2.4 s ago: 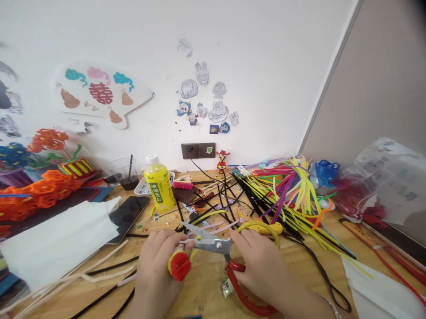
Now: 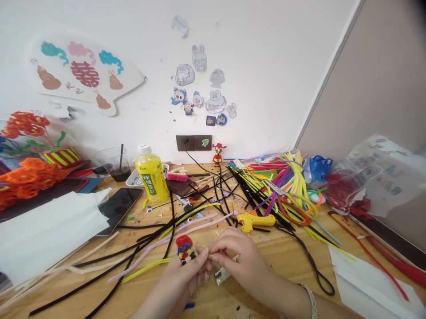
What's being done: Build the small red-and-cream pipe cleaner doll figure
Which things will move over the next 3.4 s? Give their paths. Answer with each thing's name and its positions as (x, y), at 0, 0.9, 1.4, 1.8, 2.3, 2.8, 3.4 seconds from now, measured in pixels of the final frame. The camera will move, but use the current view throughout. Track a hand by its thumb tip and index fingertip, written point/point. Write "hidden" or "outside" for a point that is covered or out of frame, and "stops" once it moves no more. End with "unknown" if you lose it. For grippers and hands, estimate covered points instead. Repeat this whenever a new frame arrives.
red-and-cream pipe cleaner doll: (186, 249) (176, 237) (185, 240) (201, 281) (203, 294) (206, 298) (194, 257)
cream lighter: (224, 273) (224, 273) (224, 273) (225, 245) (229, 239) (233, 243) (226, 269)
tiny yellow pipe cleaner piece: hidden (212, 298) (210, 284) stops
short blue pipe cleaner: (189, 306) (189, 306) (189, 306) (152, 316) outside outside (175, 309)
left hand: (211, 250)/(209, 260) (199, 234)/(191, 253) (186, 225)/(195, 243) (199, 290)/(213, 284) (198, 297)/(214, 303) (200, 300)/(214, 303) (200, 262)/(204, 263)
right hand: (212, 255)/(209, 259) (213, 296)/(213, 296) (225, 289)/(217, 270) (231, 247)/(225, 246) (234, 240)/(228, 242) (232, 250)/(232, 246) (226, 280)/(228, 266)

